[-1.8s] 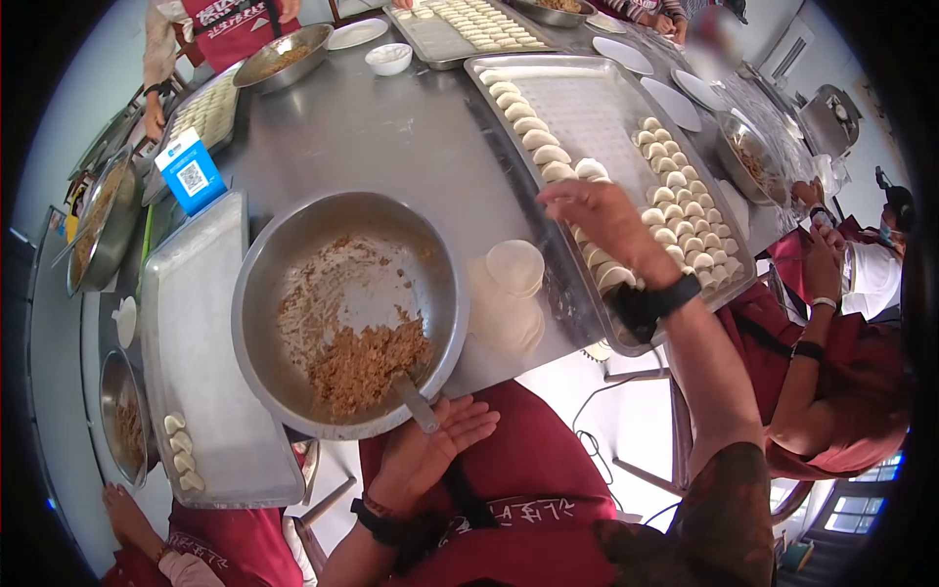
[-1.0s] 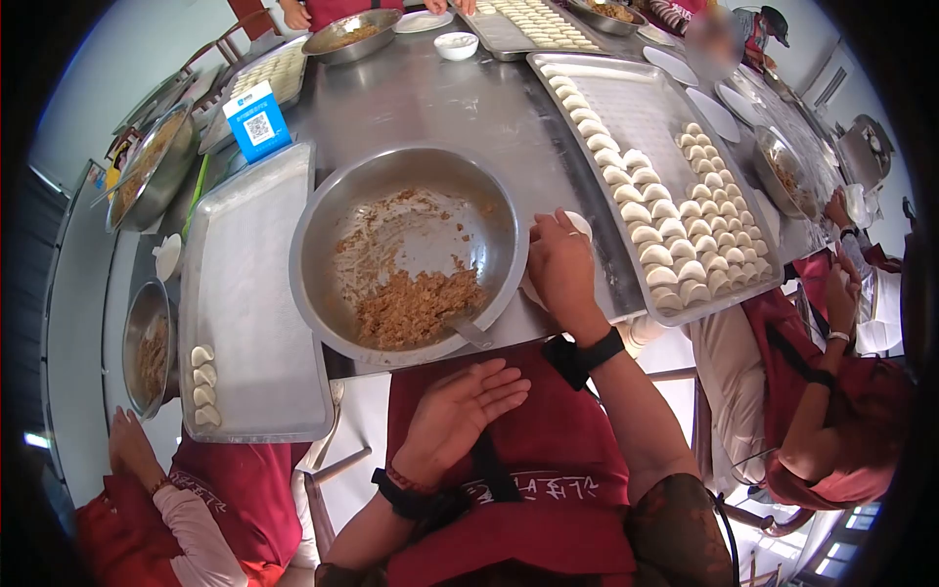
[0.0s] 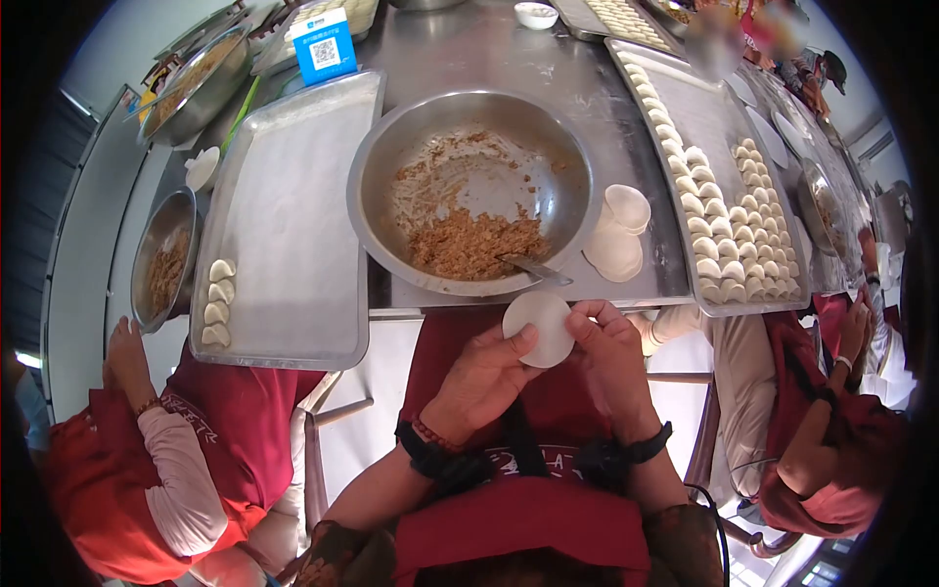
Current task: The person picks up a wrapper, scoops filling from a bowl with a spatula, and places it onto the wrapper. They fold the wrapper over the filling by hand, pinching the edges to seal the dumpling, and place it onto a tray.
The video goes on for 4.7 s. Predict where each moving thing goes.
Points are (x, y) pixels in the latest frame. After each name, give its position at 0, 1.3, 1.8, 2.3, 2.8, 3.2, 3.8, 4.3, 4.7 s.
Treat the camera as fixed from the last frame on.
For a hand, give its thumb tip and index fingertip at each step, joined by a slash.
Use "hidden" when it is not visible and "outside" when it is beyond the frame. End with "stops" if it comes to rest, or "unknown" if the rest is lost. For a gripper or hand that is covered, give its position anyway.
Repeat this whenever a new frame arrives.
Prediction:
round white dumpling wrapper: (538, 329) (416, 319) (407, 305) (381, 307) (354, 320) (362, 327) (408, 294) (403, 292) (396, 313)
flat metal spatula: (536, 269) (525, 217) (535, 251) (517, 255) (474, 305) (471, 357) (529, 253) (525, 276) (491, 334)
left hand: (529, 324)/(548, 310) (444, 323)/(469, 313) (422, 305)/(462, 291) (388, 294)/(443, 278) (364, 294)/(424, 278) (369, 300)/(426, 287) (402, 293)/(456, 282) (397, 289)/(453, 271) (390, 298)/(452, 280)
right hand: (578, 314)/(569, 312) (538, 211)/(533, 205) (548, 240)/(541, 239) (552, 230)/(535, 233) (510, 338)/(502, 321) (511, 414)/(507, 391) (555, 246)/(552, 240) (584, 254)/(568, 258) (528, 377)/(526, 373)

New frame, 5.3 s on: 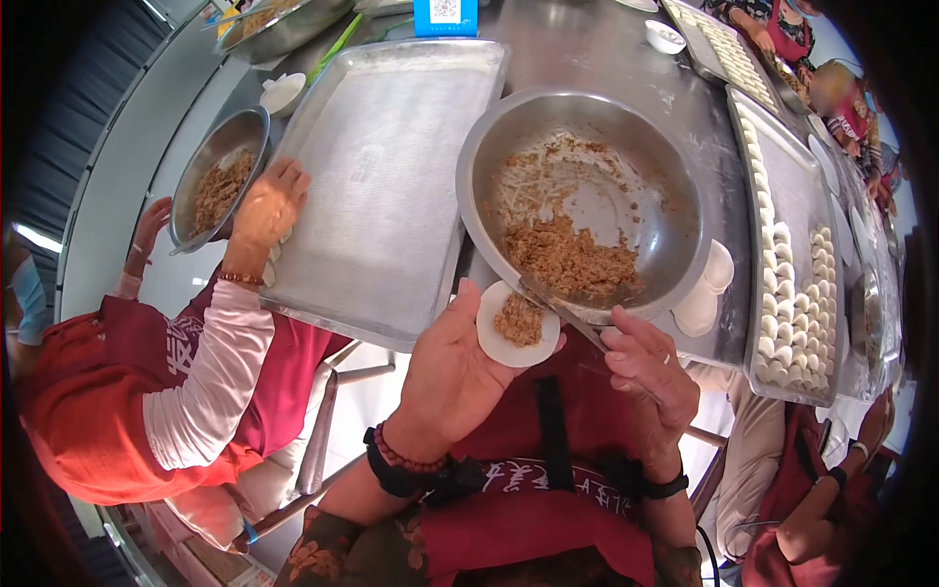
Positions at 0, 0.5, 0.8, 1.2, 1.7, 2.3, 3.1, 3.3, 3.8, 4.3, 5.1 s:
round white dumpling wrapper: (518, 324) (516, 333) (526, 342) (538, 353) (559, 367) (580, 392) (586, 396) (583, 387) (590, 401) (588, 409) (595, 413)
flat metal spatula: (580, 324) (564, 378) (553, 385) (645, 317) (630, 314) stops
left hand: (460, 283)/(527, 277) (463, 290)/(538, 294) (469, 295)/(544, 304) (490, 307)/(553, 319) (515, 319)/(576, 329) (547, 346)/(597, 353) (593, 404)/(604, 370) (580, 402)/(599, 361) (588, 415)/(605, 369) (594, 423)/(608, 376) (597, 420)/(604, 363)
right hand: (605, 380)/(609, 359) (590, 433)/(589, 430) (583, 438)/(580, 431) (664, 353)/(671, 339) (644, 349)/(661, 322) (597, 420)/(608, 407) (607, 397)/(623, 367) (612, 400)/(625, 355) (623, 400)/(611, 380) (616, 406)/(621, 394) (616, 414)/(611, 403)

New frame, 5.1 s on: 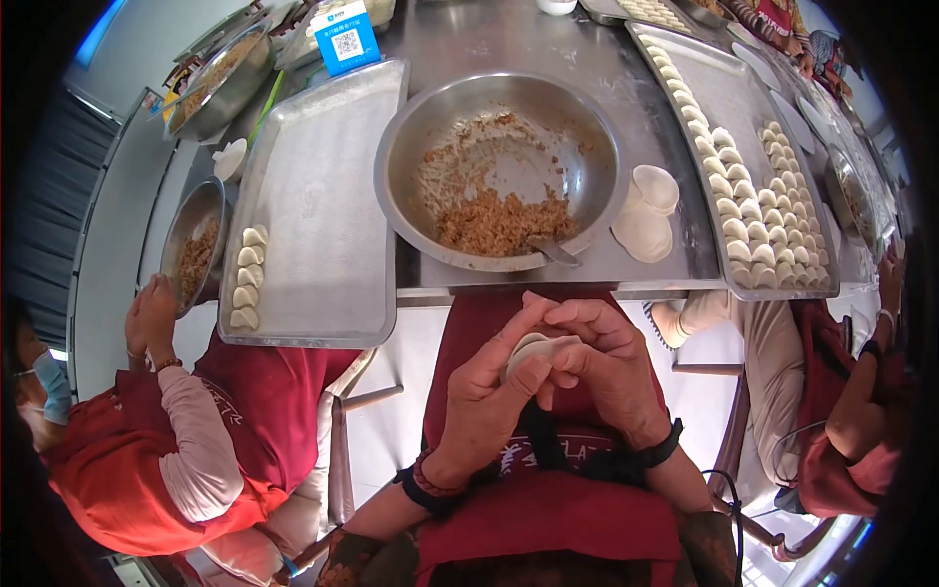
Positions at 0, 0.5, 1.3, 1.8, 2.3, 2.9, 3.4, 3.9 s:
round white dumpling wrapper: (540, 352) (542, 363) (532, 373) (531, 368) (525, 360) (538, 364) (525, 364) (528, 354)
left hand: (541, 357)/(539, 303) (551, 362)/(559, 315) (499, 331)/(560, 339) (481, 310)/(561, 330) (484, 314)/(556, 326) (523, 334)/(561, 338) (494, 313)/(559, 323) (502, 319)/(551, 319)
right hand: (561, 348)/(553, 338) (558, 362)/(545, 335) (551, 375)/(547, 359) (543, 368)/(544, 350) (541, 368)/(538, 345) (537, 369)/(542, 338) (540, 363)/(537, 355) (539, 358)/(536, 346)

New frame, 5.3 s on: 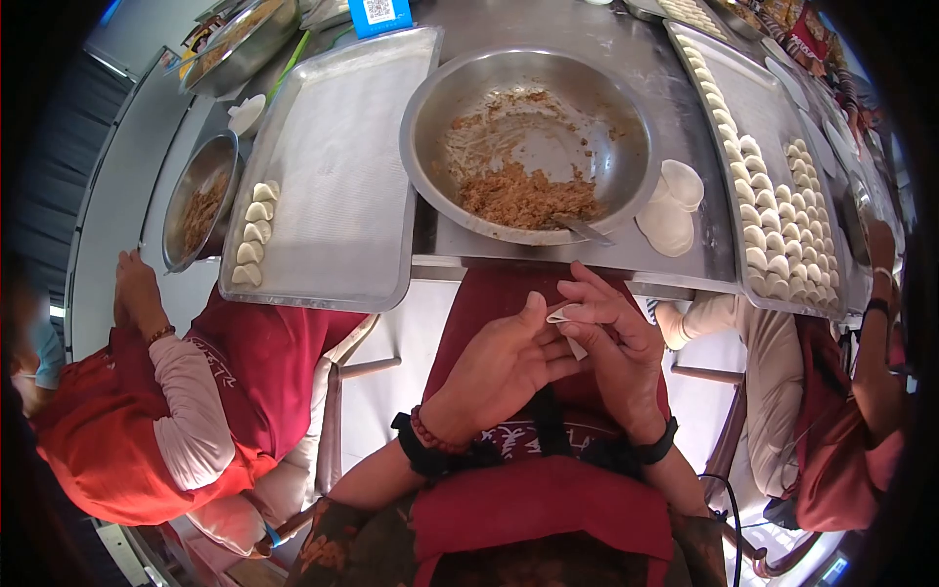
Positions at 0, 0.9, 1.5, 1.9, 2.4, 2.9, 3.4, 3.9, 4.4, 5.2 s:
left hand: (527, 290)/(578, 304) (522, 289)/(577, 303) (516, 282)/(578, 299) (516, 282)/(579, 299) (511, 279)/(580, 296) (503, 280)/(577, 289) (506, 279)/(575, 296) (503, 279)/(578, 291) (517, 284)/(585, 296) (516, 282)/(600, 288)
right hand: (566, 328)/(566, 313) (562, 339)/(555, 327) (558, 335)/(548, 320) (561, 336)/(549, 319) (564, 331)/(555, 310) (563, 333)/(562, 307) (566, 327)/(561, 311) (572, 330)/(570, 316) (576, 339)/(576, 319) (589, 358)/(604, 325)

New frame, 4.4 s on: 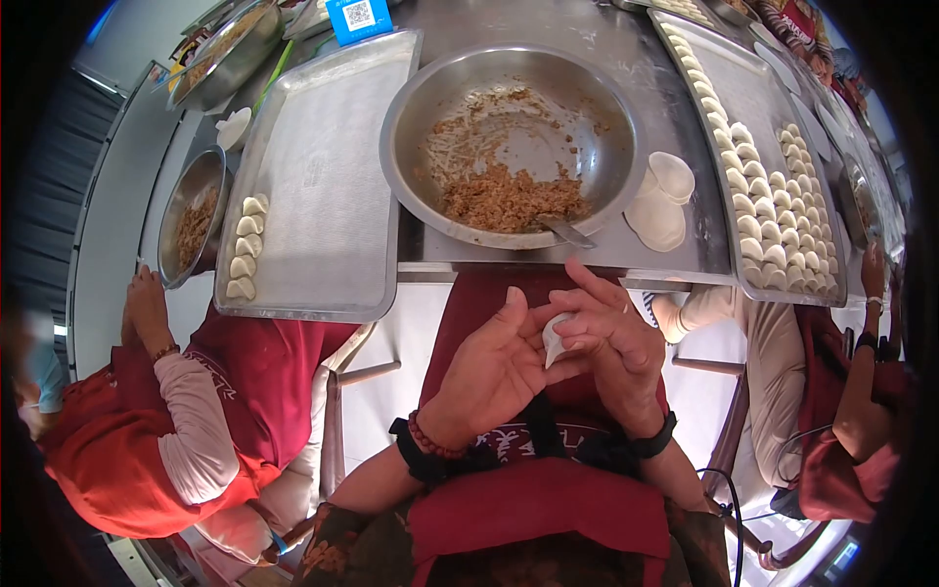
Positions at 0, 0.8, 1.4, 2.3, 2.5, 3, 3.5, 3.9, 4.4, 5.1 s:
round white dumpling wrapper: (558, 336) (564, 339) (558, 336) (558, 332) (560, 331) (562, 335) (562, 331) (600, 315) (770, 137) (741, 122)
left hand: (501, 290)/(572, 299) (498, 289)/(583, 292) (494, 290)/(570, 290) (505, 287)/(579, 289) (510, 284)/(579, 288) (528, 287)/(580, 299) (520, 281)/(582, 299) (542, 264)/(603, 293) (550, 258)/(585, 285) (537, 266)/(568, 283)
right hand: (562, 343)/(561, 324) (574, 364)/(587, 330) (578, 345)/(592, 324) (561, 352)/(567, 328) (564, 347)/(570, 323) (563, 353)/(559, 346) (571, 345)/(565, 332) (619, 311)/(606, 301) (775, 121)/(766, 117) (737, 110)/(734, 110)

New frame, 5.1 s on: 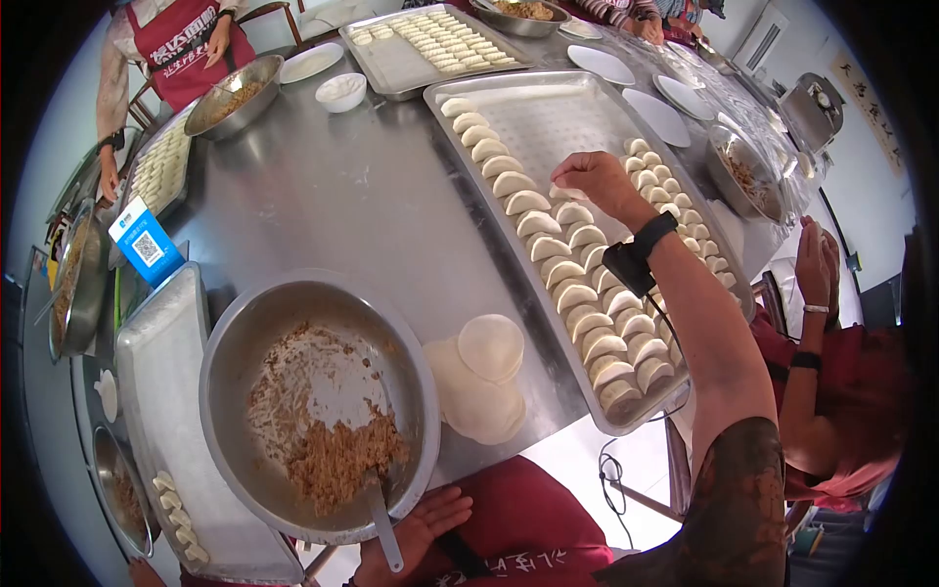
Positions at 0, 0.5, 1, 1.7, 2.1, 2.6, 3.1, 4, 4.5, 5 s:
flat metal spatula: (381, 521) (381, 521) (381, 521) (381, 521) (381, 521) (381, 521) (389, 522) (334, 454) (358, 477) (361, 497)
round white dumpling wrapper: (490, 346) (490, 346) (490, 346) (491, 343) (486, 390) (426, 548) (381, 569) (352, 559) (347, 555) (344, 555)
left hand: (395, 492)/(429, 495) (382, 494)/(435, 491) (404, 497)/(440, 491) (405, 528)/(432, 513) (401, 537)/(432, 523) (378, 547)/(423, 523) (370, 578)/(382, 554) (328, 561)/(344, 539) (308, 552)/(331, 526) (300, 556)/(326, 519)
right hand: (561, 181)/(556, 181) (557, 188)/(544, 182) (521, 319)/(512, 300) (502, 312)/(509, 305) (517, 375)/(519, 367) (450, 544)/(449, 528) (390, 545)/(383, 530) (325, 471)/(331, 452) (351, 490)/(352, 477) (356, 507)/(355, 499)

